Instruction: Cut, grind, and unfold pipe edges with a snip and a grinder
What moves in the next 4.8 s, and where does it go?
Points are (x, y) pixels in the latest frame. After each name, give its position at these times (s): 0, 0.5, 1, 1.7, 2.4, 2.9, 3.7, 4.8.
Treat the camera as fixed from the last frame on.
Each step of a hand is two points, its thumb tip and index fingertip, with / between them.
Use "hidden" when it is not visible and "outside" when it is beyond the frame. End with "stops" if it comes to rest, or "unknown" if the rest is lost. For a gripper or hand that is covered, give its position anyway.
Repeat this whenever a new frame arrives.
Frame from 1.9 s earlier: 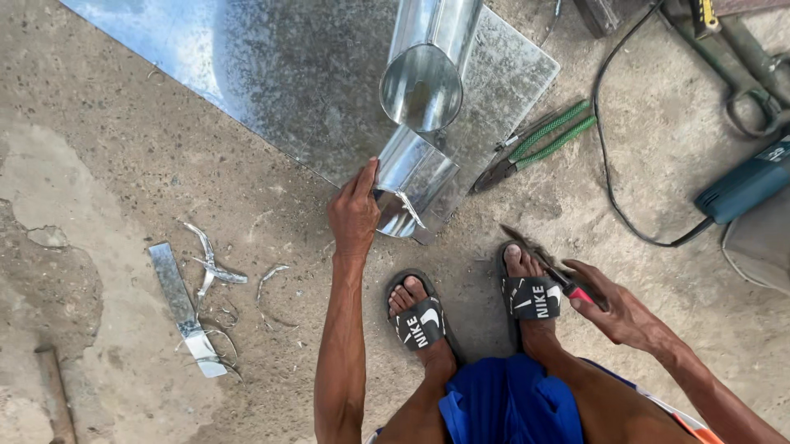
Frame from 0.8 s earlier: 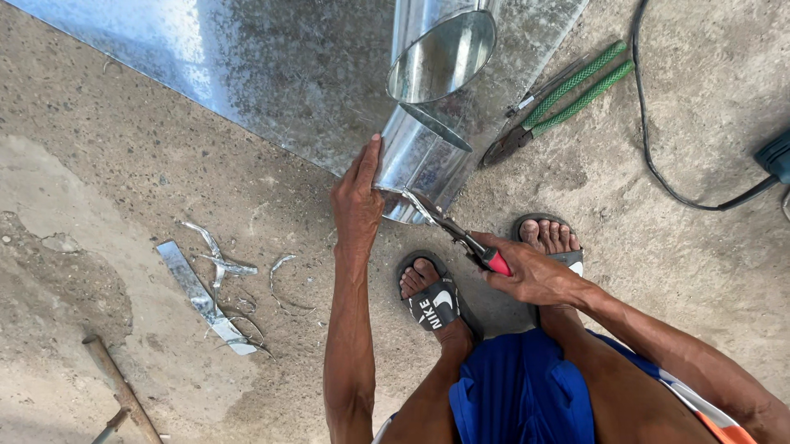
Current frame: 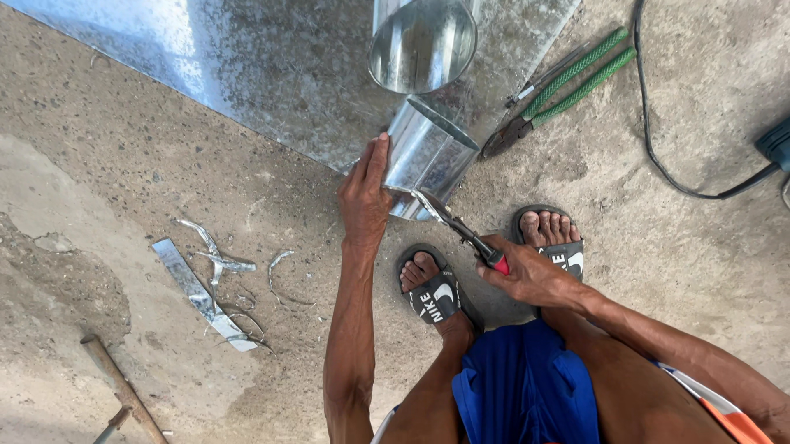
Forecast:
short galvanized pipe section: (427, 155) (426, 158) (425, 155) (428, 153) (424, 151) (427, 154) (399, 155) (390, 165)
red-handled tin snips: (468, 237) (482, 236) (470, 241) (462, 240) (475, 232) (464, 240) (454, 231) (457, 224)
left hand: (382, 164)/(387, 136) (386, 159)/(394, 136) (380, 158)/(391, 134) (384, 158)/(390, 134) (381, 160)/(395, 137) (387, 159)/(396, 136) (461, 252)/(446, 237) (398, 187)/(395, 179)
right hand: (481, 276)/(475, 249) (497, 279)/(501, 256) (483, 278)/(475, 248) (468, 277)/(468, 255) (497, 263)/(503, 248) (465, 275)/(476, 277) (455, 262)/(462, 251) (469, 263)/(474, 246)

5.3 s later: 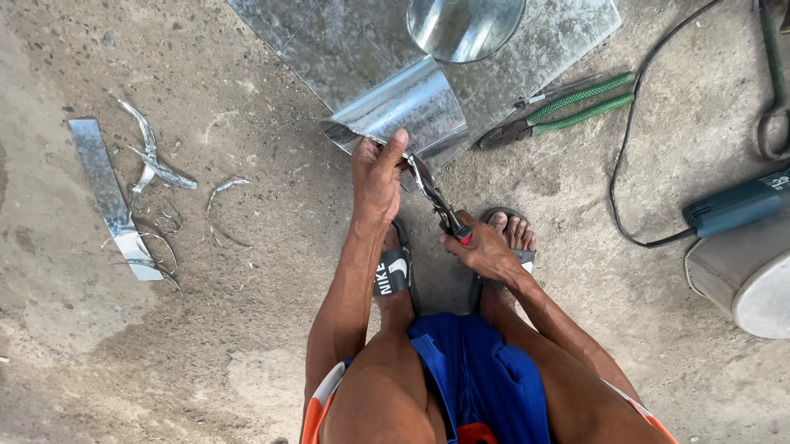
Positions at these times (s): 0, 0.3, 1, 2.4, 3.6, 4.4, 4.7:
short galvanized pipe section: (401, 113) (401, 111) (404, 111) (387, 88) (383, 84) (386, 96) (390, 92)
red-handled tin snips: (439, 205) (440, 201) (438, 202) (428, 188) (425, 182) (438, 185) (435, 183)
left hand: (404, 121)/(396, 117) (402, 128)/(398, 129) (410, 130)/(409, 139) (445, 211)/(425, 198) (359, 84)/(357, 97) (366, 98)/(361, 117) (368, 99)/(362, 118)
right hand: (441, 241)/(450, 235) (435, 236)/(450, 233) (440, 240)/(448, 230) (436, 224)/(437, 209) (420, 211)/(419, 196) (443, 210)/(446, 198) (444, 212)/(442, 199)

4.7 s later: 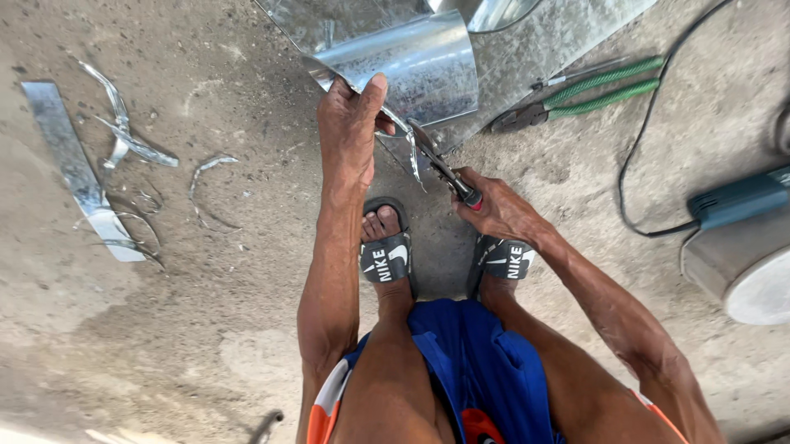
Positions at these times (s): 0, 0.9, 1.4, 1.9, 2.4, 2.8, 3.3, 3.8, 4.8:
short galvanized pipe section: (405, 72) (432, 74) (426, 74) (432, 81) (438, 87) (436, 90) (440, 90) (440, 94) (447, 96)
red-handled tin snips: (444, 171) (452, 172) (451, 172) (450, 183) (451, 184) (448, 186) (454, 188) (449, 196) (450, 196)
left hand: (381, 79)/(370, 99) (393, 81)/(385, 86) (385, 65)/(398, 37) (382, 62)/(400, 36) (388, 66)/(408, 53) (391, 70)/(409, 60) (384, 70)/(414, 64) (398, 80)/(415, 63) (397, 81)/(423, 72)
right hand: (453, 204)/(452, 189) (467, 207)/(468, 185) (471, 205)/(466, 178) (461, 216)/(456, 191) (466, 212)/(466, 196) (470, 210)/(469, 194) (474, 220)/(469, 197) (459, 230)/(455, 195) (466, 220)/(467, 204)

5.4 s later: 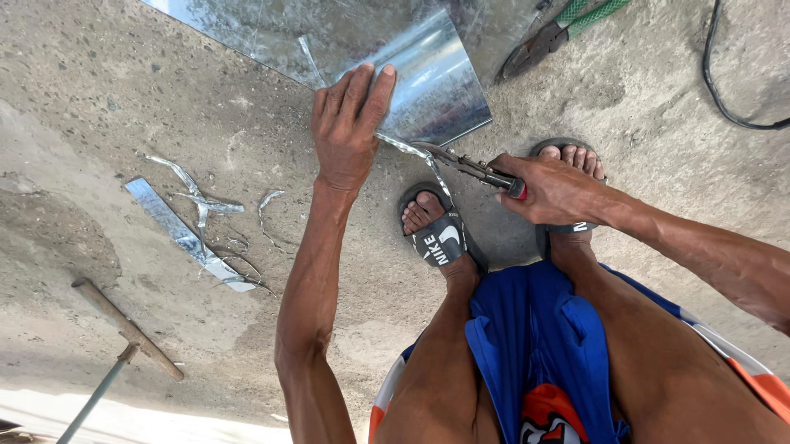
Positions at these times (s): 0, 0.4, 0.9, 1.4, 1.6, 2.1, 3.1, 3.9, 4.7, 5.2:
short galvanized pipe section: (422, 81) (424, 82) (428, 87) (430, 94) (431, 95) (432, 97) (434, 106) (410, 92) (400, 109) (408, 104)
red-handled tin snips: (478, 171) (478, 173) (482, 175) (484, 181) (485, 183) (481, 183) (484, 185) (467, 161) (465, 169) (461, 178)
left hand: (373, 86)/(389, 71) (379, 89)/(394, 76) (387, 93)/(401, 80) (391, 101)/(406, 87) (391, 99)/(405, 87) (397, 102)/(413, 91) (403, 112)/(415, 92) (419, 166)/(425, 174) (333, 148)/(367, 144) (355, 106)/(365, 127)
right hand: (499, 199)/(496, 176) (500, 193)/(498, 174) (507, 199)/(501, 176) (510, 209)/(495, 177) (507, 212)/(493, 180) (506, 202)/(502, 183) (508, 203)/(503, 187) (480, 188)/(478, 168) (475, 195)/(472, 173) (474, 204)/(466, 190)

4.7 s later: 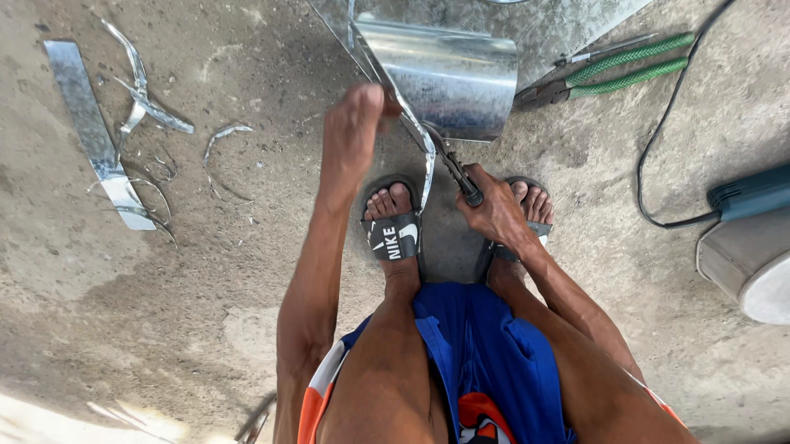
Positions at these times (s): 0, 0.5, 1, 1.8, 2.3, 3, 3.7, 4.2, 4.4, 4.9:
short galvanized pipe section: (444, 81) (444, 85) (443, 87) (436, 97) (430, 103) (427, 109) (431, 114) (426, 119) stops
red-handled tin snips: (456, 171) (452, 176) (453, 176) (451, 185) (452, 190) (449, 195) (452, 196) (448, 199) stops
left hand: (373, 85)/(391, 104) (396, 64)/(395, 89) (397, 67)/(387, 99) (394, 86)/(391, 114) (393, 97)/(386, 125) (389, 112)/(382, 139) (389, 113)/(403, 106) (386, 113)/(390, 131) (386, 120)/(390, 92) (383, 123)/(388, 137)
right hand: (456, 198)/(460, 177) (455, 204)/(452, 189) (454, 199)/(455, 185) (453, 206)/(456, 191) (452, 215)/(451, 191) (446, 216)/(454, 208) (453, 213)/(461, 203) (448, 221)/(454, 205) stops

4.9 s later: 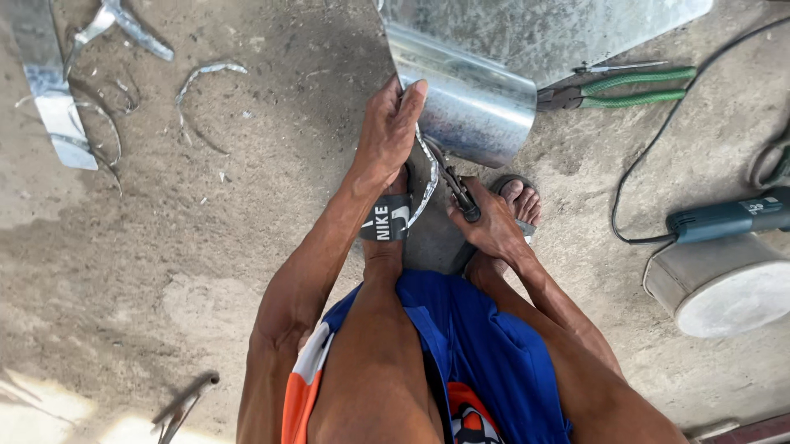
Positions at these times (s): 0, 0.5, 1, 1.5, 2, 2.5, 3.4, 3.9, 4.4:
short galvanized pipe section: (464, 96) (463, 98) (472, 103) (477, 106) (487, 105) (479, 105) (475, 104) (476, 102) (485, 104)
red-handled tin snips: (456, 189) (449, 189) (452, 192) (446, 192) (436, 189) (439, 191) (437, 187) stops
left hand: (422, 89)/(418, 107) (416, 95)/(424, 109) (427, 92)/(435, 100) (434, 100)/(438, 100) (448, 97)/(457, 104) (429, 102)/(439, 90) (424, 106)/(431, 89) (426, 104)/(432, 93) (434, 99)/(440, 96)
right hand: (451, 209)/(457, 188) (445, 212)/(454, 204) (452, 217)/(455, 192) (447, 218)/(453, 198) (453, 213)/(451, 187) (449, 219)/(450, 194) (449, 214)/(447, 188) (444, 211)/(442, 180) (444, 212)/(436, 183)

